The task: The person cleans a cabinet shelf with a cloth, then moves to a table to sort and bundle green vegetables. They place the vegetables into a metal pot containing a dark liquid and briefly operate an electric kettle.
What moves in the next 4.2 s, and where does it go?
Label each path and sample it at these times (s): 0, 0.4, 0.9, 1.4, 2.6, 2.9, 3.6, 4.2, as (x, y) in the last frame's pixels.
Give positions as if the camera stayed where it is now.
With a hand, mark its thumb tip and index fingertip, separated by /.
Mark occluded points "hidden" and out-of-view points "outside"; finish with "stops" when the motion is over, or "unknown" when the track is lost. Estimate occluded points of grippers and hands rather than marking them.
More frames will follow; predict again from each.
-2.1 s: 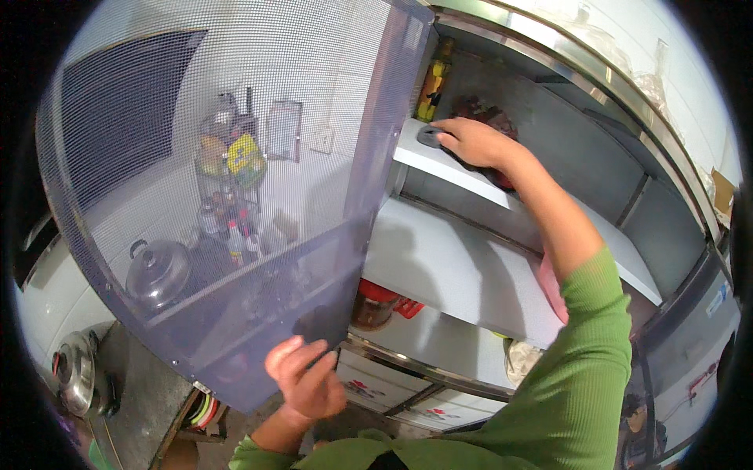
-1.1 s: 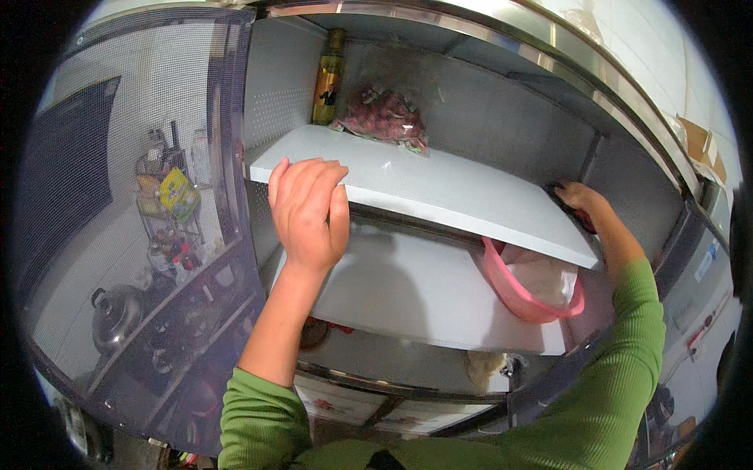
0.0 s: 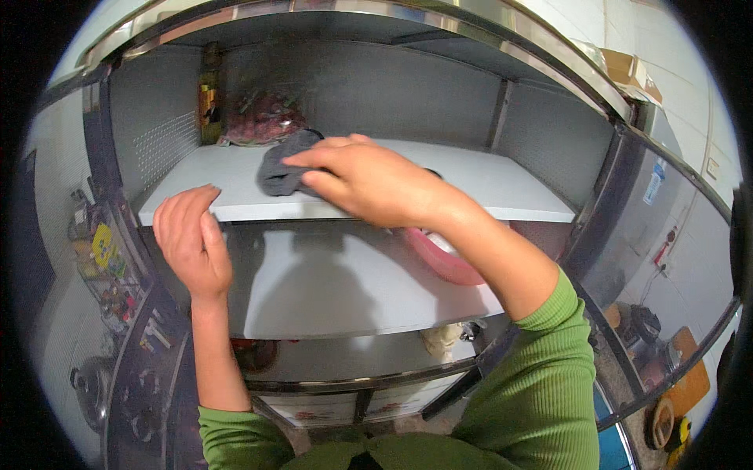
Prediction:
gray and pink cloth: (288, 164) (485, 203) (356, 238) (229, 271) (379, 356) (372, 341) (377, 340) (322, 351)
left hand: (209, 208)/(213, 188) (207, 213)/(211, 190) (238, 356)/(221, 324) (222, 392)/(211, 368) (273, 383)/(275, 364) (287, 402)/(294, 390) (289, 403)/(290, 390) (270, 414)/(269, 404)
right hand: (322, 176)/(311, 158) (501, 239)/(495, 207) (343, 259)/(345, 236) (252, 294)/(233, 278) (391, 391)/(377, 371) (368, 354)/(365, 334) (372, 351)/(370, 334) (323, 360)/(323, 342)

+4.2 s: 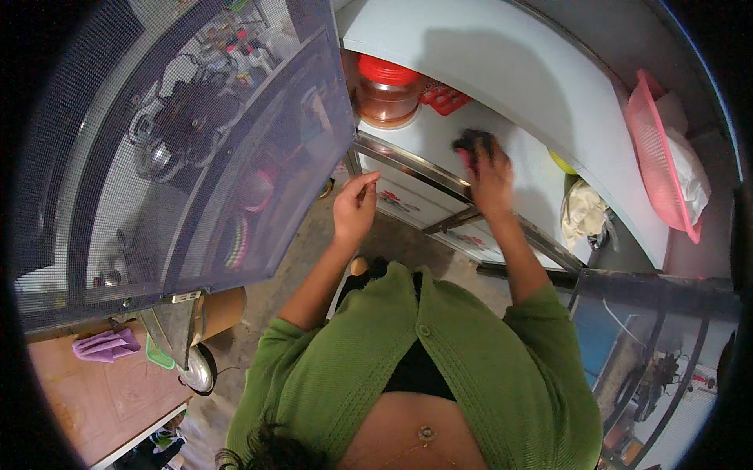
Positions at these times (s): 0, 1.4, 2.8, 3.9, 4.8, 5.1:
gray and pink cloth: (473, 147) (529, 193) (540, 194) (605, 105) outside (519, 55)
crumpled beige cloth: (584, 211) (584, 211) (493, 178) (498, 204) (426, 182) (459, 185)
left hand: (372, 186)/(377, 174) (492, 193)/(509, 185) (472, 179)/(470, 163) (470, 214)/(470, 191) (404, 205)/(406, 173) (425, 203)/(428, 171)
right hand: (468, 157)/(480, 139) (526, 207)/(536, 182) (525, 202)/(529, 183) (597, 144)/(610, 104) (411, 2)/outside (531, 95)/(516, 61)

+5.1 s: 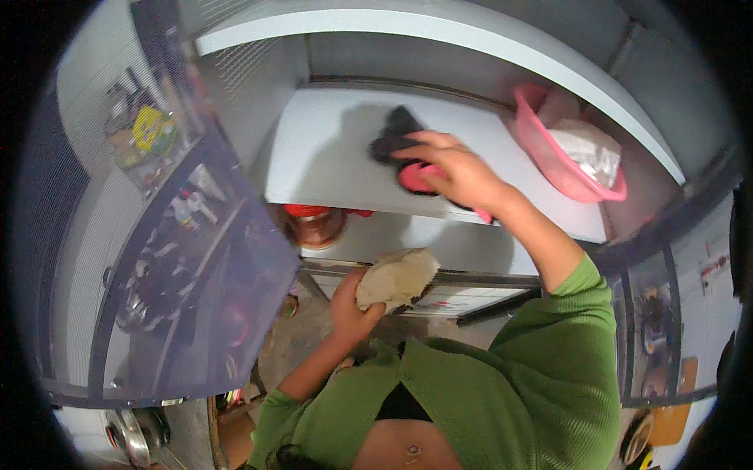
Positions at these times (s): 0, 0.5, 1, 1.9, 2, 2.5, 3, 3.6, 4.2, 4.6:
gray and pink cloth: (406, 147) (515, 291) (505, 316) (497, 247) (489, 245) (432, 239) (337, 279) (479, 340) (543, 413) (506, 400)
crumpled beige cloth: (398, 278) (523, 197) (617, 227) (611, 216) stops
purple mesh cabinet door: (153, 229) (153, 229) (153, 229) (153, 229) (153, 229) (153, 229) (153, 229) (169, 293) (306, 289) (361, 212)
purple mesh cabinet door: (659, 305) (659, 305) (659, 305) (659, 305) (659, 305) (659, 305) (659, 305) (659, 305) (626, 311) (625, 327)
left hand: (378, 301)/(370, 275) (476, 202)/(506, 181) (592, 258)/(607, 238) (524, 308)/(545, 294) (471, 300)/(482, 289) (374, 323)/(380, 314) (364, 360)/(370, 354) (252, 384)/(268, 372) (351, 362)/(355, 354) (401, 313)/(405, 306)
right hand: (428, 176)/(405, 155) (514, 311)/(519, 284) (504, 328)/(510, 303) (495, 267)/(506, 242) (484, 257)/(494, 233) (422, 254)/(425, 231) (349, 297)/(331, 287) (487, 336)/(488, 325) (560, 400)/(552, 389) (513, 380)/(497, 376)

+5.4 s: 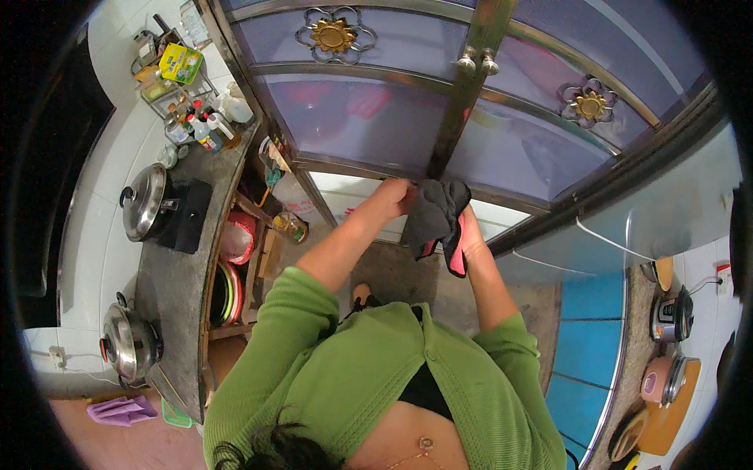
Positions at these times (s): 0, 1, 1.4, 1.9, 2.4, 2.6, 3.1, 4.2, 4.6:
gray and pink cloth: (438, 217) (456, 272) (514, 224) (383, 224) (413, 245) (419, 276) (490, 310) (549, 387) (549, 397)
purple mesh cabinet door: (347, 70) (342, 49) (347, 57) stops
purple mesh cabinet door: (571, 106) (513, 88) stops
left hand: (412, 183)/(413, 184) (431, 170)/(442, 166) (392, 217)/(402, 220) (346, 228)/(353, 231) (378, 221)/(387, 230) (418, 248)/(425, 256) (498, 296)/(497, 305) (557, 362)/(550, 359) (550, 394)/(545, 401)
right hand: (457, 195)/(436, 190) (472, 265)/(469, 257) (528, 219)/(535, 223) (407, 218)/(407, 215) (431, 246)/(424, 238) (445, 279)/(445, 273) (484, 321)/(502, 316) (548, 384)/(551, 393) (540, 424)/(552, 423)

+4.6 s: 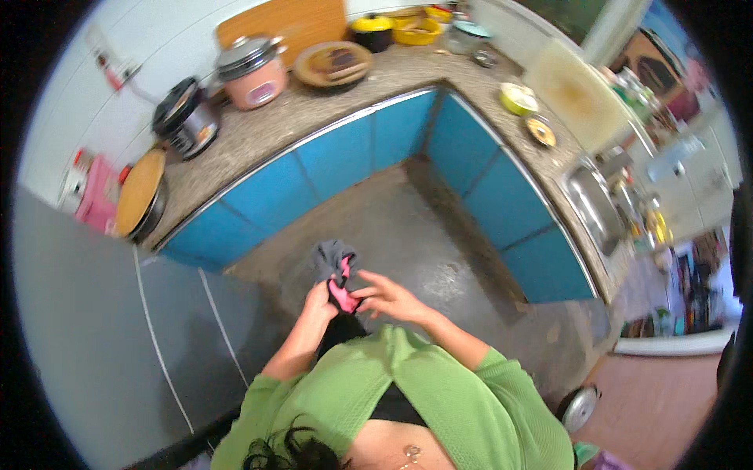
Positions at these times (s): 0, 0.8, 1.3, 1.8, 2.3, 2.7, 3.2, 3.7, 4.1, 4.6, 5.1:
gray and pink cloth: (338, 270) (188, 172) hidden hidden hidden hidden hidden hidden hidden hidden hidden
wooden chopstick: hidden hidden hidden (581, 468) (581, 468) (581, 468) (579, 468) outside outside outside hidden
left hand: (334, 272)/(344, 269) (235, 159)/(238, 166) (451, 273)/(452, 282) (494, 311)/(490, 317) (552, 342)/(548, 346) (584, 364)/(579, 367) (585, 403)/(580, 405) (584, 410)/(578, 411) (589, 418)/(583, 419) (597, 396)/(593, 398) (617, 341)/(614, 342)
right hand: (370, 302)/(362, 272) (396, 239)/(398, 235) (439, 312)/(448, 308) (460, 389)/(465, 388) (516, 407)/(520, 407) (540, 448)/(542, 450) (564, 469)/(570, 467) outside/(561, 469) outside (584, 433)/(593, 432) (578, 416)/(582, 414)

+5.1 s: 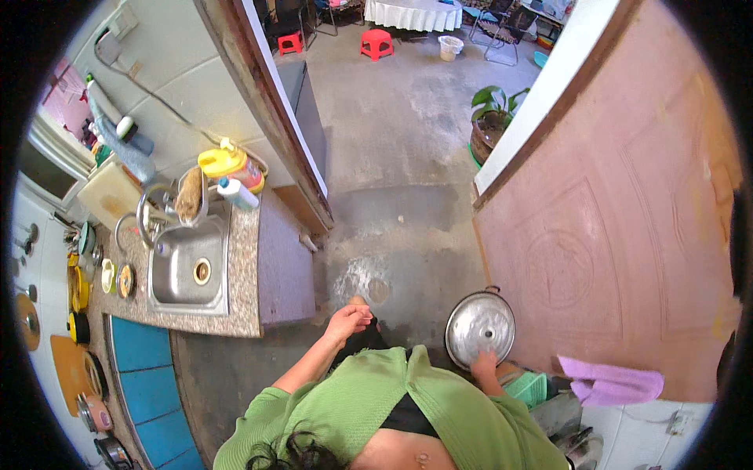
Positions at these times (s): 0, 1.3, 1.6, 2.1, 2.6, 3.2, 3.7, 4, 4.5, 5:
left hand: (362, 309)/(367, 308) (348, 135)/(350, 136) (341, 101)/(342, 103) (387, 99)/(387, 101) (411, 62)/(410, 66) (492, 38)/(492, 41) (489, 40)/(489, 42) (506, 31)/(505, 34) (528, 35)/(527, 37) (524, 20)/(522, 20)
right hand: (471, 362)/(479, 350) (419, 142)/(420, 145) (449, 139)/(452, 143) (463, 114)/(465, 116) (486, 93)/(486, 96) (521, 121)/(521, 127) (532, 62)/(531, 63) (541, 78)/(542, 82) (561, 91)/(562, 94) (551, 49)/(550, 50)

